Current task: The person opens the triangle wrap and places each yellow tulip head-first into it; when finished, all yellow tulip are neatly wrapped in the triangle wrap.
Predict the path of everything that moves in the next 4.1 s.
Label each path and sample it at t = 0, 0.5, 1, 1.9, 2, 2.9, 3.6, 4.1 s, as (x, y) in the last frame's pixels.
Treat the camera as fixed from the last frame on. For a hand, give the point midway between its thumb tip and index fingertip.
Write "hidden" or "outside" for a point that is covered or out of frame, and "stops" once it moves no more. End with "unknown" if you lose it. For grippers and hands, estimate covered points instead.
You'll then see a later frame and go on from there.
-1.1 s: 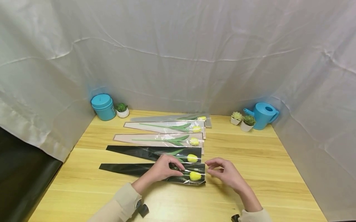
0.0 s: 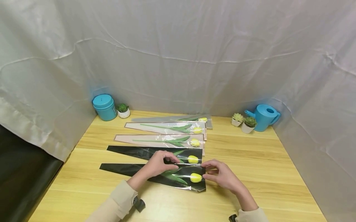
left hand: (180, 165) (171, 148) (168, 134) unknown

